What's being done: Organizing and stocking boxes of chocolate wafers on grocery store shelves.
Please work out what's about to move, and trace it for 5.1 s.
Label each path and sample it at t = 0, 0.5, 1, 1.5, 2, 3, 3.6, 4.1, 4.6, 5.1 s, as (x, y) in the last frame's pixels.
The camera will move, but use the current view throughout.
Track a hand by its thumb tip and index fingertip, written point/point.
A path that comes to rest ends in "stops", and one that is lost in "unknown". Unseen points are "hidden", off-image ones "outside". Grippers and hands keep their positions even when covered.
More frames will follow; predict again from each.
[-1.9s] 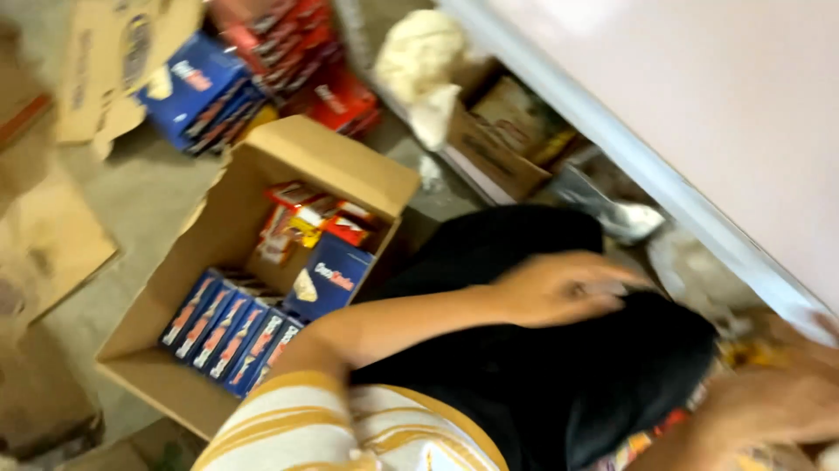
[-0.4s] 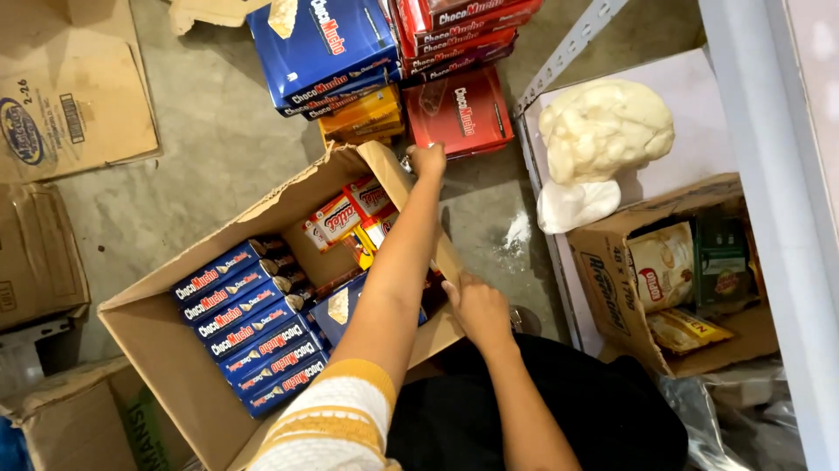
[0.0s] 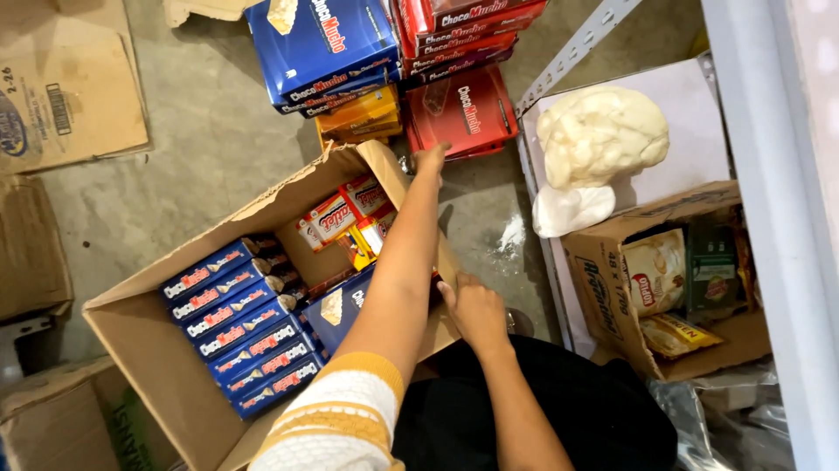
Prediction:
red ChocoMucho box: (460, 113) (463, 115) (481, 174) (585, 217) (609, 236) (603, 244) (582, 384) outside outside outside
red ChocoMucho box: hidden hidden (447, 119) (447, 119) (447, 119) (465, 123) (526, 262) outside outside outside
left hand: (449, 142)/(420, 153) (436, 126)/(442, 143) (464, 208)/(467, 203) (472, 228)/(477, 185) (422, 130)/(415, 156) (453, 142)/(438, 144) (464, 273)/(453, 237) outside outside outside
right hand: (440, 284)/(461, 283) (442, 279)/(456, 274) (497, 249)/(491, 243) (562, 269)/(590, 255) (608, 280)/(603, 255) (616, 291)/(603, 264) (621, 454)/(595, 409) unknown

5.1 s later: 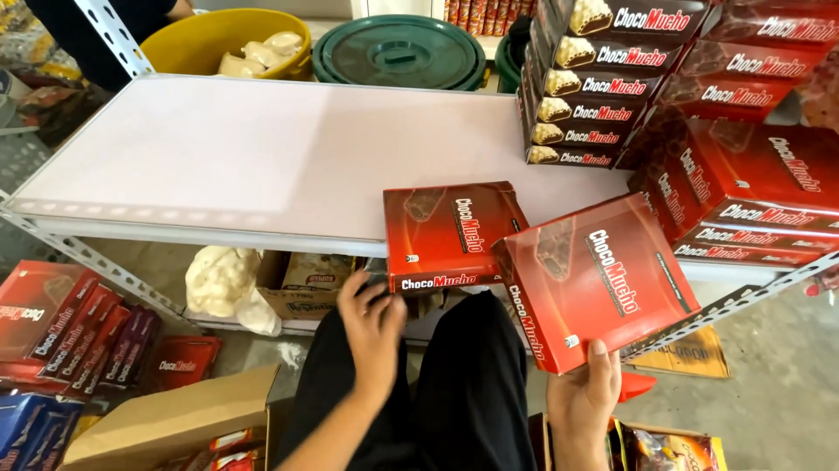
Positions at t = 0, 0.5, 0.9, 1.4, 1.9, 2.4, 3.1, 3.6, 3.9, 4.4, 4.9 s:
red ChocoMucho box: (596, 281) (639, 270) outside outside outside outside outside (680, 154) stops
red ChocoMucho box: (452, 235) (452, 235) (452, 235) (452, 235) (452, 235) (452, 235) (452, 235) (452, 235) (433, 236) (415, 250) (400, 251)
left hand: (406, 306)/(390, 279) (539, 354)/(513, 284) (655, 325)/(620, 249) (751, 205)/(692, 158) (772, 197)/(730, 147) (777, 190)/(740, 144) (753, 189)/(733, 141) (376, 259)/(362, 236) (353, 277)/(374, 269) (332, 282)/(363, 273) (331, 288)/(365, 276)
right hand: (598, 341)/(599, 310) (608, 354)/(642, 326) outside outside outside outside outside (594, 269)/(588, 243) (532, 260)/(515, 248) (491, 307)/(498, 276) (455, 315)/(472, 273)

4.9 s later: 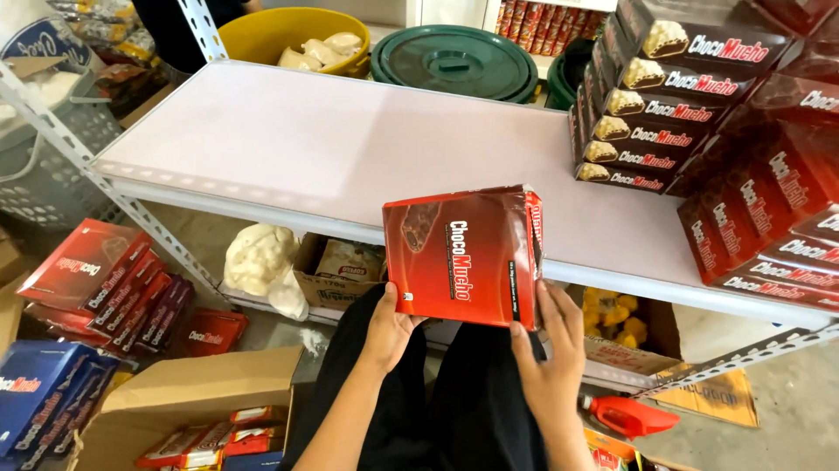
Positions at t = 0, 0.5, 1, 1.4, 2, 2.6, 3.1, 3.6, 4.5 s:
red ChocoMucho box: (461, 256) (505, 261) (522, 261) (529, 263) (531, 259) (533, 267) (696, 215) outside outside
left hand: (387, 283)/(419, 277) (423, 282)/(434, 264) (461, 311)/(440, 258) (462, 299)/(449, 257) (454, 297)/(450, 266) (462, 313)/(450, 272) (578, 272)/(567, 223) (786, 196)/(768, 157) outside
right hand: (518, 325)/(541, 286) (567, 321)/(581, 293) (593, 326)/(608, 305) (602, 322)/(610, 308) (605, 324)/(606, 306) (607, 327)/(608, 309) (783, 315)/(810, 291) outside outside

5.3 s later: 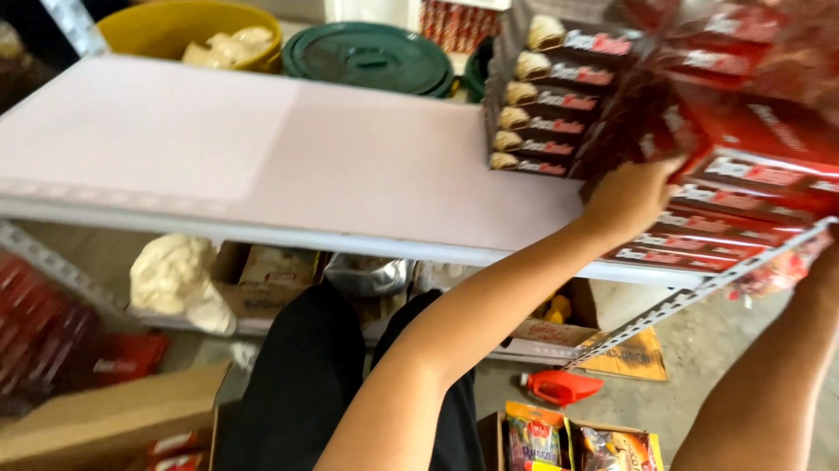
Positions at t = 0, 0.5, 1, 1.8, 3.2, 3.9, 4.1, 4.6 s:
red ChocoMucho box: outside outside outside outside outside (166, 379) (170, 374) (163, 378)
left hand: (681, 188)/(687, 160) (666, 233)/(689, 179) (412, 322)/(408, 288) outside outside outside/(2, 372) outside outside

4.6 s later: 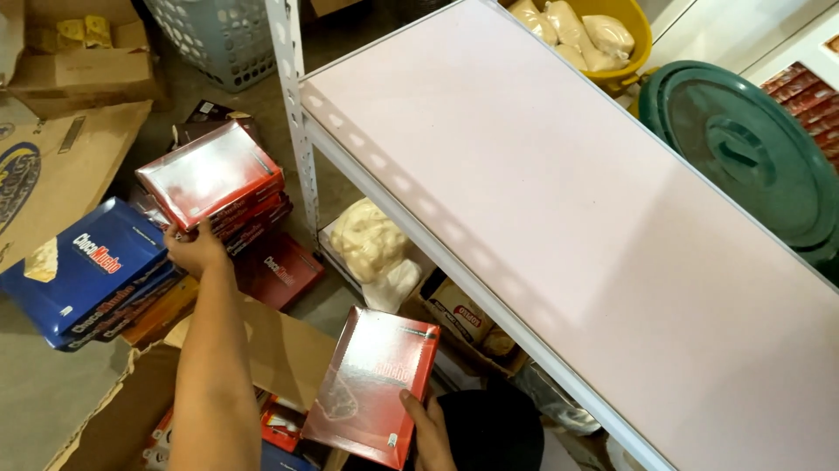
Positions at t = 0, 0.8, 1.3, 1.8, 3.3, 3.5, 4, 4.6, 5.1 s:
red ChocoMucho box: (372, 385) (369, 387) (369, 390) (374, 405) outside outside outside outside hidden
red ChocoMucho box: (210, 174) (210, 172) (228, 158) (224, 201) outside outside outside stops
left hand: (207, 220)/(175, 225) (220, 212)/(167, 226) (227, 195)/(229, 216) (224, 242)/(230, 240) outside outside outside outside outside
right hand: (406, 391)/(409, 374) (403, 395)/(403, 380) (403, 395)/(404, 381) (406, 399)/(405, 386) outside outside outside outside unknown

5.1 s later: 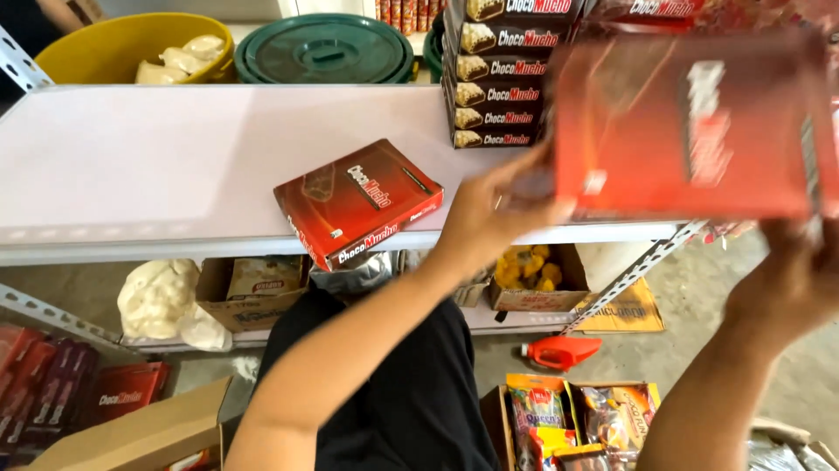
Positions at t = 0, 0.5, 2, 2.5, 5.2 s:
red ChocoMucho box: (692, 128) (738, 42) hidden hidden (726, 78)
red ChocoMucho box: (358, 201) (358, 201) (358, 201) (361, 227) outside
left hand: (566, 212)/(552, 143) (676, 74)/(635, 41) (274, 290)/(253, 264) (272, 279)/(264, 251) (687, 51)/(681, 18)
right hand: (796, 221)/(799, 200) (812, 118)/outside (424, 203)/(431, 186) (424, 252)/(430, 239) unknown

